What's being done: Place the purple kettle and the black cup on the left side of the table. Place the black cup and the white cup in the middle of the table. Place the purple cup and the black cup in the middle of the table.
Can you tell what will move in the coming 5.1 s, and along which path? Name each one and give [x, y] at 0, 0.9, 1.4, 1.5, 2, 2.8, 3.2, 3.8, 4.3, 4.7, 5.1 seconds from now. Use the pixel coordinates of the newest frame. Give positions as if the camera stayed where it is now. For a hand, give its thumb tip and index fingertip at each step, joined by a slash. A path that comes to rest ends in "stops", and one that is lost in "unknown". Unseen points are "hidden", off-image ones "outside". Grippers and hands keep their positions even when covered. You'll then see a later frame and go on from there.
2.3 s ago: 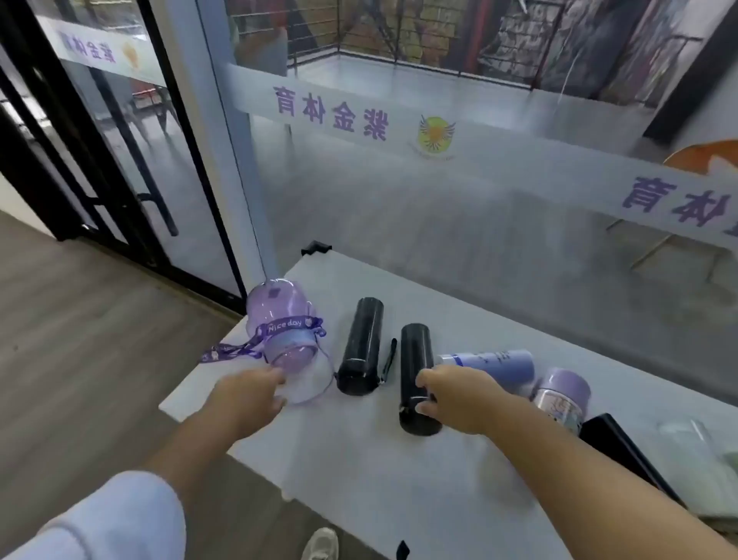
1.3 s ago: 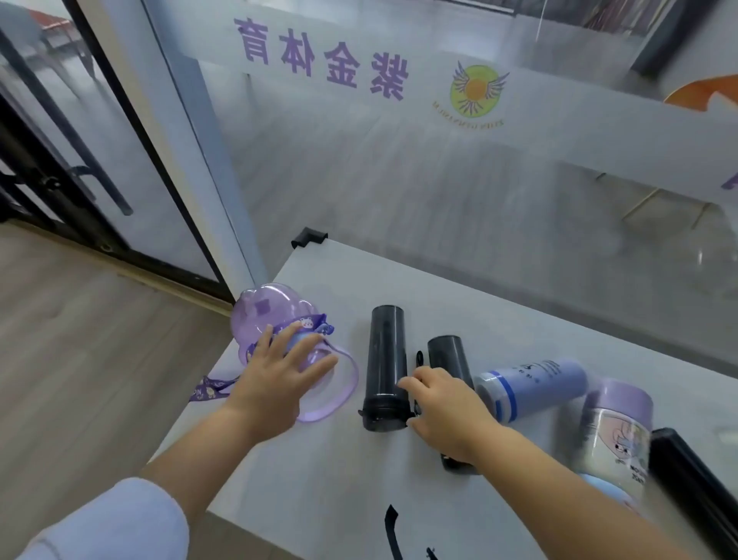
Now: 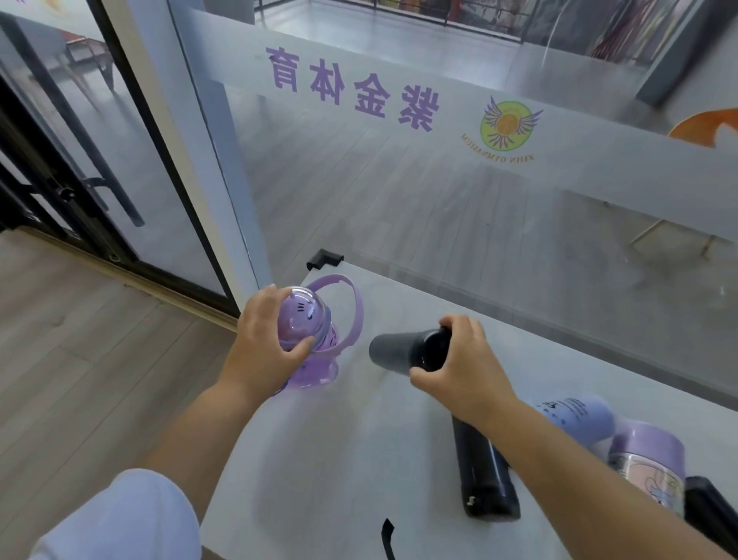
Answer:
purple kettle with strap: [307, 337] [307, 336] [292, 335] stops
black cup with flip lid: [482, 460] [482, 460] [482, 460] [482, 460] [476, 445] [495, 410] [484, 410] [453, 411] stops
white cup with blue rings: [571, 420] [571, 420] [571, 420] [571, 420] [558, 433] [593, 394] [581, 401] stops
purple cartoon cup: [647, 468] [647, 468] [647, 468] [647, 468] [647, 468] [647, 468] [647, 468] [647, 468] [647, 468] [685, 515] [677, 512]
tall black thermos: [713, 512] [713, 512] [713, 512] [713, 512] [713, 512] [713, 512] [713, 512] [713, 512] [713, 512] outside outside
left hand: [314, 339]/[296, 289] [309, 344]/[293, 310] [423, 460]/[426, 428] [431, 468]/[459, 438] [441, 497]/[490, 480] [514, 449]/[505, 379] [509, 451]/[495, 389] [458, 501]/[439, 467] outside/[561, 523] outside/[642, 512] outside/[648, 522]
right hand: [414, 369]/[436, 321] [397, 343]/[405, 291] [520, 446]/[521, 416] [554, 462]/[555, 426] [548, 459]/[515, 401] [565, 410]/[612, 371] [562, 405]/[612, 370] [605, 476]/[622, 448] outside outside outside

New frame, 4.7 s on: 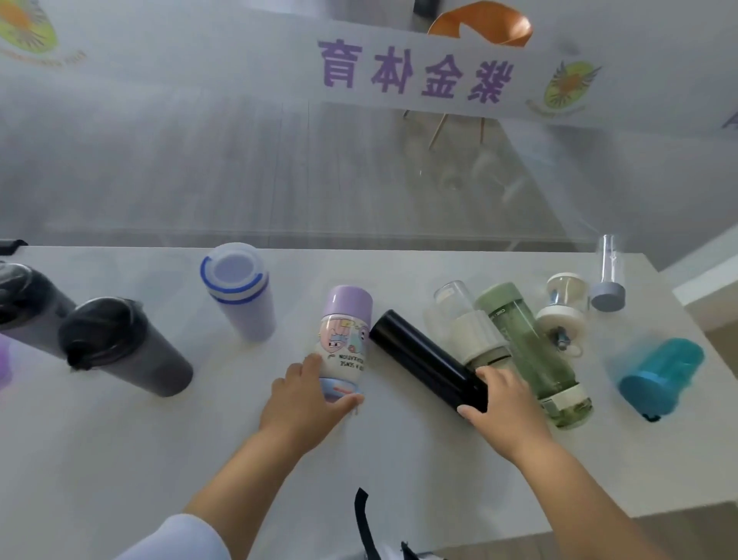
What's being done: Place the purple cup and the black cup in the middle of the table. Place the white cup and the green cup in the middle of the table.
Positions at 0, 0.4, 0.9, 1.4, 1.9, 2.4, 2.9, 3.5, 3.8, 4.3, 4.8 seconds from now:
purple cartoon cup: [343, 343] [347, 344] [321, 350] [308, 346] [315, 348] [314, 356] [309, 352] stops
tall black thermos: [429, 360] [424, 364] [432, 346] [404, 299] [396, 299] [398, 301] [387, 296] stops
glass cup with white sleeve: [470, 329] [470, 329] [470, 329] [470, 329] [470, 329] [470, 329] [470, 329] [455, 341] [447, 333] [469, 349] [479, 340]
green bottle: [534, 353] [534, 353] [534, 353] [534, 353] [534, 353] [534, 353] [534, 353] [536, 353] [527, 349] [521, 347] [548, 302]
left hand: [360, 392]/[321, 357] [370, 399]/[324, 362] [326, 401]/[289, 356] [319, 360]/[298, 311] [341, 352]/[316, 286] [333, 350]/[316, 310] [388, 443]/[377, 410] [484, 386]/[456, 337] [476, 370]/[445, 338] [480, 369]/[454, 330] [498, 348]/[468, 307]
right hand: [458, 401]/[476, 368] [465, 417]/[474, 390] [464, 390]/[474, 363] [416, 290]/[428, 242] [397, 293]/[401, 236] [421, 289]/[425, 248] [507, 423]/[516, 397] [571, 418]/[584, 385] [552, 405]/[570, 385] [551, 411]/[574, 378] [586, 313]/[604, 278]

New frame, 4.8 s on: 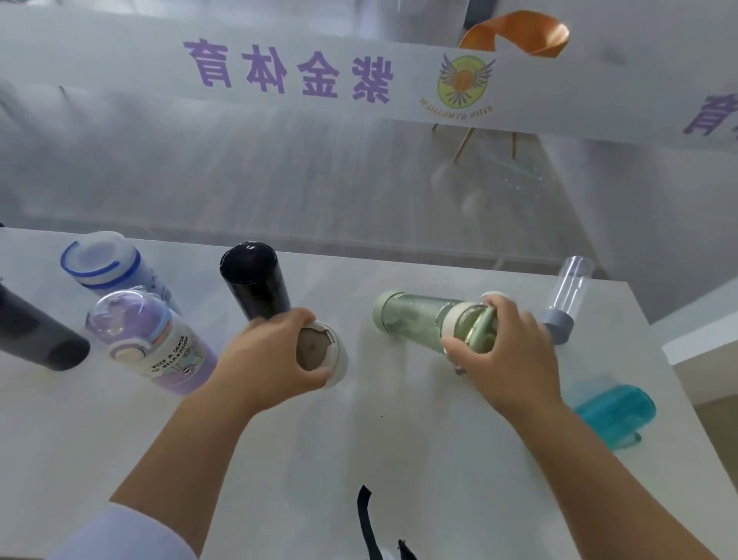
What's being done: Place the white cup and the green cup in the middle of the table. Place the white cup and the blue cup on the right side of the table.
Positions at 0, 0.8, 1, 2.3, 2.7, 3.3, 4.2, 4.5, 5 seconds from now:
glass cup with white sleeve: [319, 352] [341, 350] [340, 351] [328, 350] stops
green bottle: [435, 322] [408, 293] [409, 293] [403, 284] stops
white-lidded straw cup: [482, 342] [482, 342] [482, 342] [497, 340] [487, 333] [494, 341] [516, 346] stops
teal blue cup: [615, 417] [615, 417] [615, 417] [615, 417] [593, 427] [603, 387] [651, 389] [644, 389] [650, 388]
left hand: [332, 363]/[317, 316] [353, 365]/[338, 311] [353, 364]/[337, 315] [514, 400]/[499, 351] [517, 367]/[480, 327] [521, 364]/[492, 318] [556, 358]/[527, 320] [552, 351]/[534, 328] [561, 318]/[538, 288]
right hand: [446, 337]/[483, 300] [404, 286]/[407, 223] [402, 286]/[406, 222] [625, 471]/[620, 406] [630, 514]/[582, 436] [606, 410]/[609, 361] [644, 414]/[647, 372] [655, 425]/[652, 390] [666, 370]/[661, 345]

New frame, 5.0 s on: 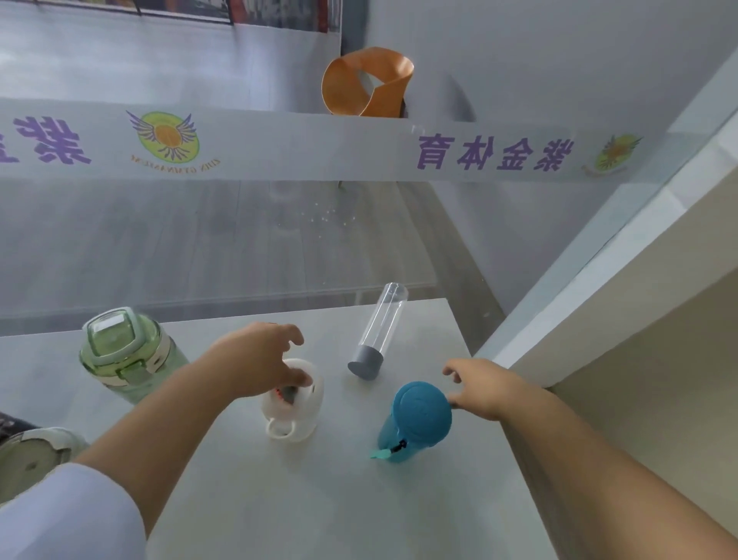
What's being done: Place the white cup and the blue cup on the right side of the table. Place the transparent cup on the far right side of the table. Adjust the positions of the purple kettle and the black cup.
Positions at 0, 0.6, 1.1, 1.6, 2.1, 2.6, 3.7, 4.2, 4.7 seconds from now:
transparent cup with grey cap: [378, 331] [378, 330] [388, 340] [401, 303] [403, 311] [403, 315] hidden hidden hidden
left hand: [313, 374]/[304, 339] [334, 362]/[323, 345] [324, 356]/[312, 340] [322, 358]/[310, 343] [315, 355]/[301, 341] [287, 368]/[271, 342] unknown
right hand: [436, 399]/[442, 368] [388, 328]/[377, 304] [399, 349]/[374, 330] [389, 311]/[404, 285] [393, 333]/[407, 315] [421, 352]/[427, 320] outside outside outside

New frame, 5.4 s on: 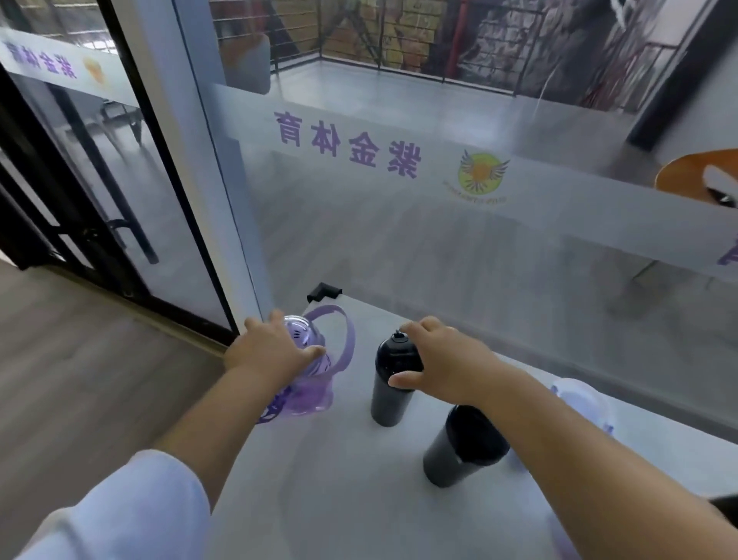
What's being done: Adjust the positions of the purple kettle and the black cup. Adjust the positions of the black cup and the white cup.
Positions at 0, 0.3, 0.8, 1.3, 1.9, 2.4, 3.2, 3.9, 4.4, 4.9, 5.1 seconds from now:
purple kettle with strap: [304, 367] [309, 368] [319, 347] [349, 308] [359, 299] [356, 294] [348, 292] stops
black cup with flip lid: [393, 381] [390, 382] [405, 359] [419, 322] [417, 317] [422, 312] [417, 305] stops
black cup with flip lid: [465, 446] [465, 446] [465, 446] [465, 446] [465, 446] [465, 446] [465, 446] [470, 397] [482, 345] stops
white cup with blue rings: [573, 413] [573, 413] [573, 413] [573, 413] [573, 413] [573, 413] [573, 413] [551, 416] [559, 375] [555, 369] [555, 369]
left hand: [325, 344]/[278, 325] [300, 362]/[307, 307] [322, 343]/[320, 287] [345, 297]/[357, 255] [353, 285]/[365, 248] [365, 270]/[367, 247] [507, 439]/[516, 383] [496, 407]/[501, 356] [506, 343]/[513, 293] stops
right hand: [388, 373]/[399, 327] [375, 378]/[385, 335] [392, 342]/[407, 315] [407, 295]/[424, 280] [404, 289]/[421, 271] [424, 272]/[440, 253] [555, 430]/[576, 373] [560, 413]/[573, 358] [569, 374]/[585, 331] [564, 364]/[577, 329] [564, 365]/[577, 324]

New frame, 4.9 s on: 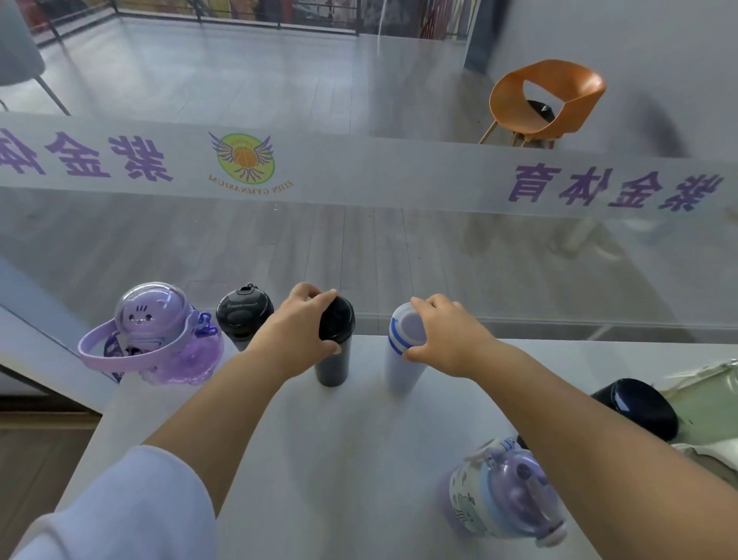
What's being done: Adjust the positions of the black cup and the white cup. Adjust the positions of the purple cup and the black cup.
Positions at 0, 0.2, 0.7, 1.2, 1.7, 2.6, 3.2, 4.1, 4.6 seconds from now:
purple cartoon cup: [504, 491] [504, 491] [504, 491] [504, 491] [488, 481] [500, 432] [502, 361] [531, 364] [572, 383]
tall black thermos: [628, 411] [628, 411] [628, 411] [628, 411] [588, 434] [586, 398] [581, 356] [609, 362] [662, 390]
left hand: [340, 344]/[335, 285] [341, 344]/[338, 287] [356, 340]/[349, 306] [482, 450]/[474, 405] [591, 513]/[566, 449] [573, 449]/[547, 382] [543, 353]/[530, 304] [553, 357]/[533, 315] [634, 460]/[597, 416]
right hand: [403, 348]/[412, 302] [403, 350]/[410, 297] [428, 347]/[433, 311] [572, 421]/[571, 373] [619, 436]/[616, 375] [600, 389]/[593, 333] [588, 341]/[585, 296] [615, 343]/[605, 293] outside/[714, 384]

